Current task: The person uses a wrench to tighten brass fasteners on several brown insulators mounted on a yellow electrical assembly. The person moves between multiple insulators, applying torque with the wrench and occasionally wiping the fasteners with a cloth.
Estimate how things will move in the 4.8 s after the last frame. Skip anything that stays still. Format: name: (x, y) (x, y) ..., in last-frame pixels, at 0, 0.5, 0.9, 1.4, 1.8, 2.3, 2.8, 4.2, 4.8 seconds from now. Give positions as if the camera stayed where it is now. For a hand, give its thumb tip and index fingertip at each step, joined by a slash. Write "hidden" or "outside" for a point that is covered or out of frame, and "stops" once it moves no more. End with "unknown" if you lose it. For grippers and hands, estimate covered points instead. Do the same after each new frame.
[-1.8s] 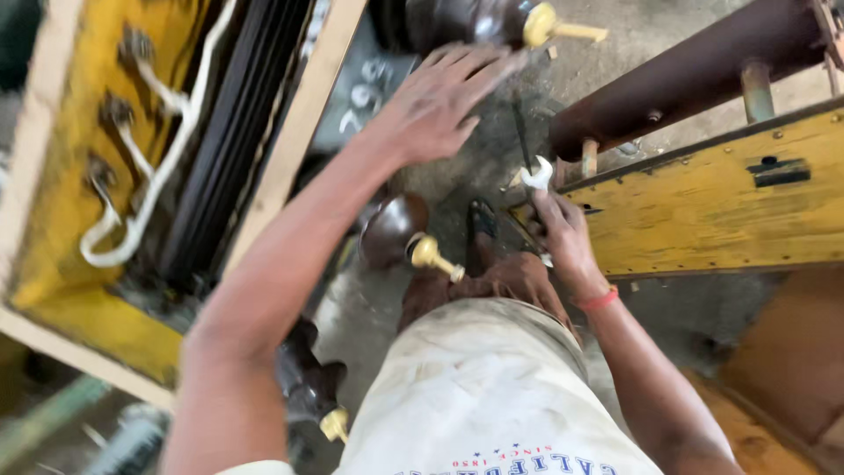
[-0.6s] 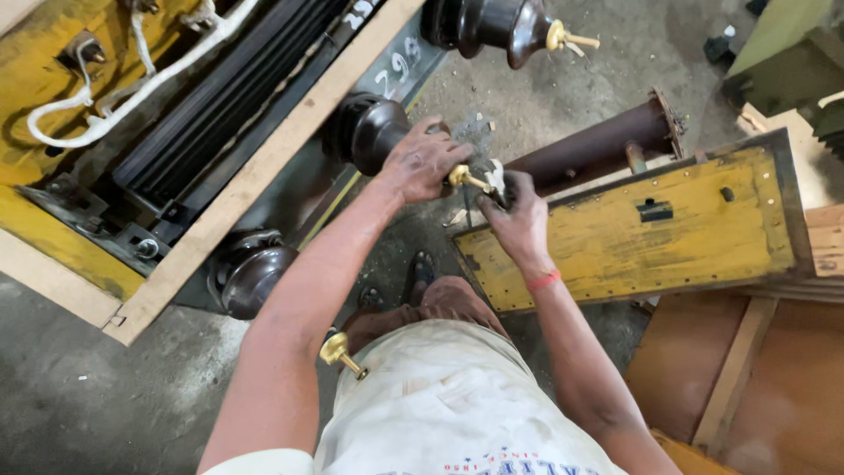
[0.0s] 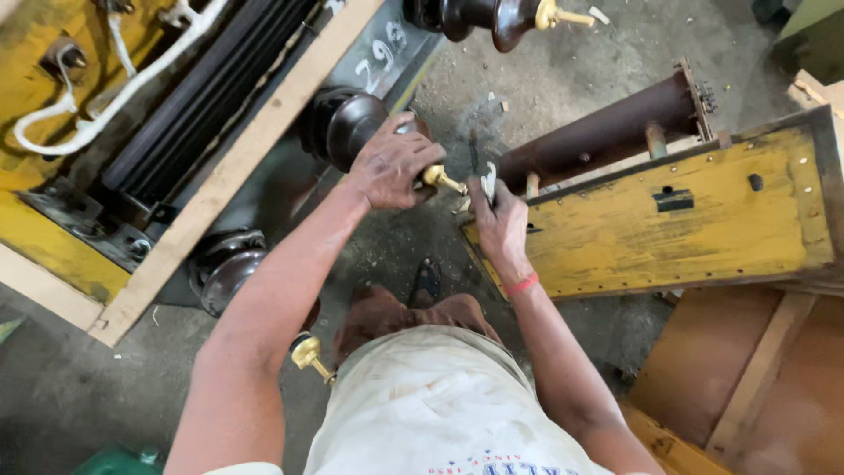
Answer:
silver open-ended wrench: (489, 187) (488, 176) (506, 180) (496, 171) (502, 180) (508, 176) (498, 178) stops
right hand: (467, 186)/(478, 190) (474, 179)/(482, 194) (478, 178)/(488, 185) (474, 177)/(481, 187) (471, 177)/(481, 180) (478, 173)/(484, 182) (478, 174)/(487, 166) (477, 171)/(478, 183) (475, 167)/(476, 188)

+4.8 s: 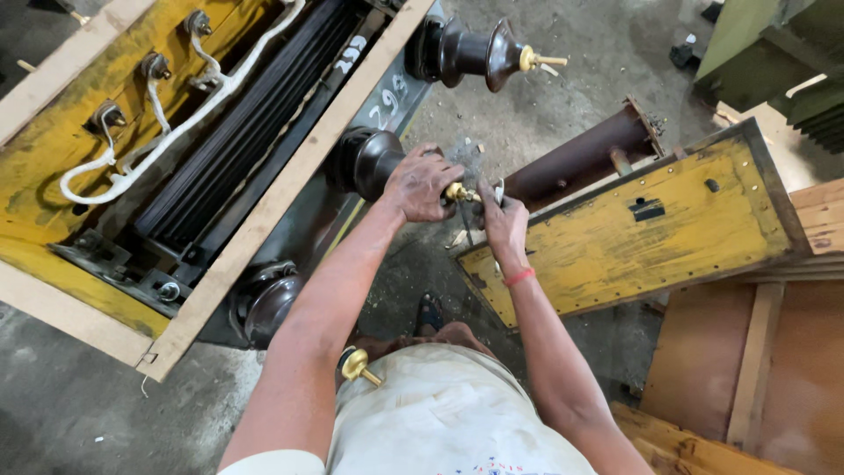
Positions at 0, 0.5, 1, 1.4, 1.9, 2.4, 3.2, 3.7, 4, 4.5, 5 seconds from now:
silver open-ended wrench: (498, 195) (497, 194) (489, 194) (492, 191) (497, 195) (495, 200) (491, 202) (490, 199) (491, 201) (530, 252) (486, 221)
left hand: (450, 209)/(456, 178) (450, 206)/(455, 179) (451, 208)/(455, 181) (452, 207)/(460, 176) (453, 205)/(460, 175) (452, 204)/(462, 174) (454, 204)/(456, 179) (455, 205)/(458, 179) (454, 204)/(461, 177) (445, 208)/(458, 183) (431, 224)/(453, 201)
right hand: (479, 188)/(480, 208) (475, 191)/(478, 206) (471, 189)/(474, 197) (473, 187)/(478, 207) (474, 184)/(475, 196) (472, 189)/(478, 186) (468, 192)/(475, 189) (467, 190)/(472, 185) (469, 191)/(475, 187) (532, 202)/(517, 224) (486, 214)/(486, 216)

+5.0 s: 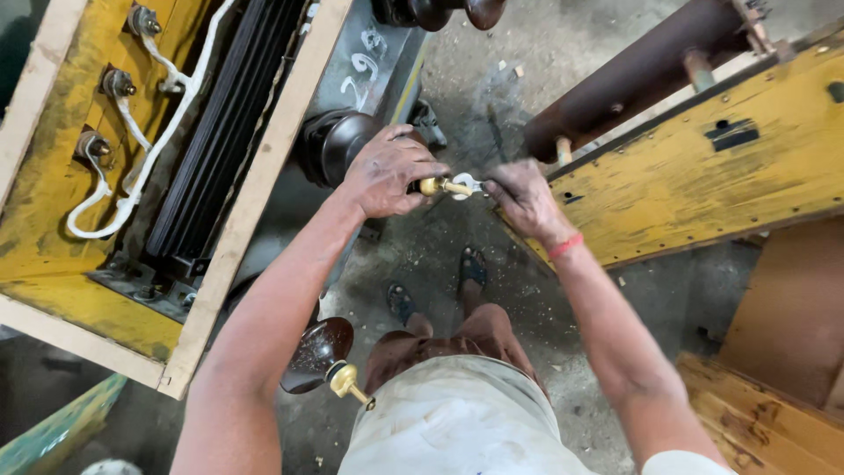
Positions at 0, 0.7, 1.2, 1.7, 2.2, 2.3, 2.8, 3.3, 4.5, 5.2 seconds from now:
silver open-ended wrench: (488, 190) (451, 230) (444, 148) (439, 230) (476, 209) (455, 230) (481, 193) (466, 122) (484, 147) (406, 270)
left hand: (422, 203)/(444, 173) (422, 200)/(446, 168) (442, 195)/(442, 167) (434, 186)/(455, 160) (440, 195)/(459, 156) (436, 191)/(457, 160) (441, 195)/(458, 159) (433, 188)/(437, 169) (422, 204)/(432, 179) (417, 204)/(437, 177)
right hand: (485, 183)/(488, 182) (450, 223)/(452, 221) (423, 69)/(413, 55) (412, 270)/(435, 238) (488, 210)/(482, 221) (435, 277)/(468, 249) (497, 171)/(501, 159) (463, 49)/(481, 18) (467, 175)/(488, 155) (419, 249)/(414, 266)

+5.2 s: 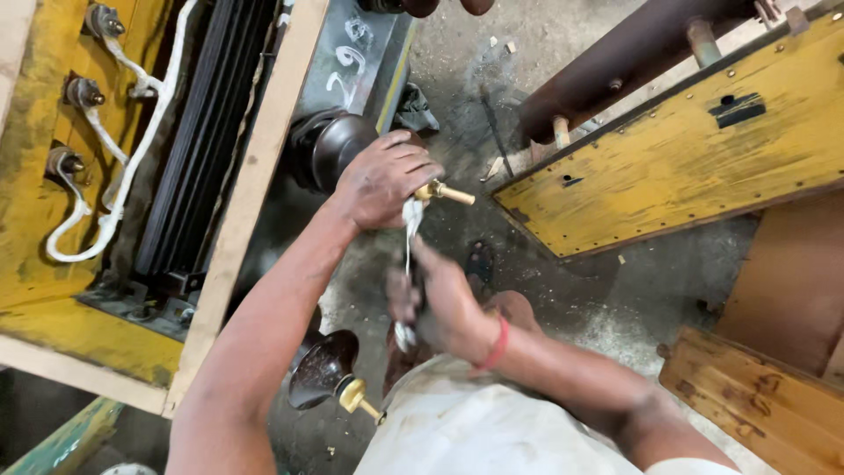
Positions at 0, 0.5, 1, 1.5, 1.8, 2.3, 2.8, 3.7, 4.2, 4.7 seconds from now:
silver open-ended wrench: (409, 270) (471, 139) (407, 234) (485, 142) (461, 135) (421, 273) (465, 134) (452, 267) (471, 144) (447, 216)
right hand: (420, 248)/(416, 267) (462, 171)/(484, 145) (421, 218)/(408, 225) (467, 169)/(502, 150) (462, 171)/(468, 148) (436, 245)/(428, 266) (467, 161)/(471, 141) (447, 243)/(444, 259) (451, 179)/(474, 155) (449, 203)/(446, 225)

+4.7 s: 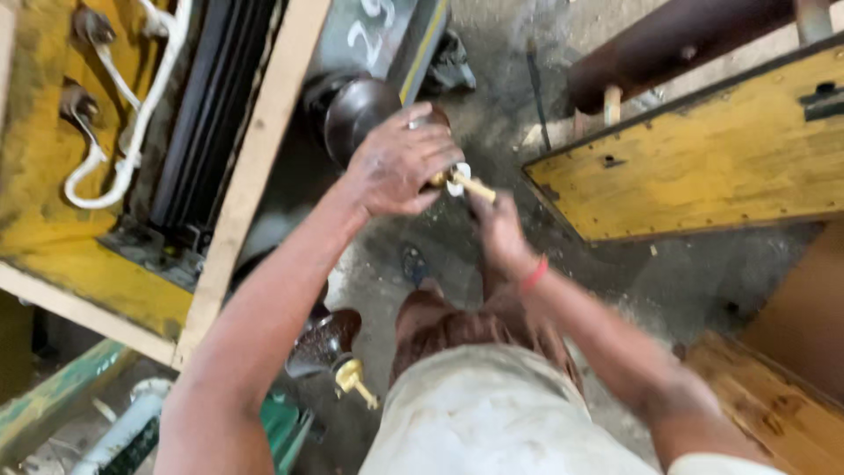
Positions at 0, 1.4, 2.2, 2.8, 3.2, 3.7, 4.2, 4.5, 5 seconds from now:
silver open-ended wrench: (470, 195) (412, 368) (453, 343) (425, 335) (473, 307) (450, 315) (477, 293) (474, 297) (455, 325)
left hand: (434, 192)/(456, 158) (367, 349)/(382, 330) (377, 334)/(392, 318) (382, 326)/(397, 314) (385, 325)/(401, 314) (387, 320)/(398, 309) (386, 319)/(398, 308) (381, 324)/(392, 312) (383, 327)/(395, 313)
right hand: (473, 181)/(468, 204) (395, 373)/(414, 351) (416, 344)/(434, 338) (428, 343)/(440, 333) (453, 311)/(471, 312) (428, 322)/(458, 308) (457, 298)/(467, 300) (450, 304)/(461, 298) (424, 325)/(440, 315)

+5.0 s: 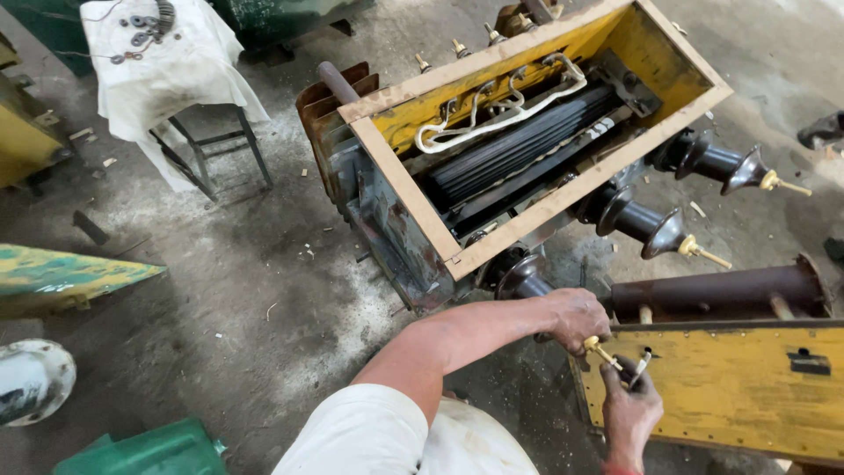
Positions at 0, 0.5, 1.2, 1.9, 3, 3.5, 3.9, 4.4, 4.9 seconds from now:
silver open-ended wrench: (640, 369) (639, 375) (634, 374) (615, 370) (603, 371) (608, 372) (600, 376) (600, 374) (604, 382)
right hand: (611, 361)/(614, 364) (618, 359)/(611, 371) (611, 361)/(606, 370) (598, 359)/(597, 371) (589, 355)/(584, 379) (596, 358)/(589, 374) (590, 358)/(589, 368) stops

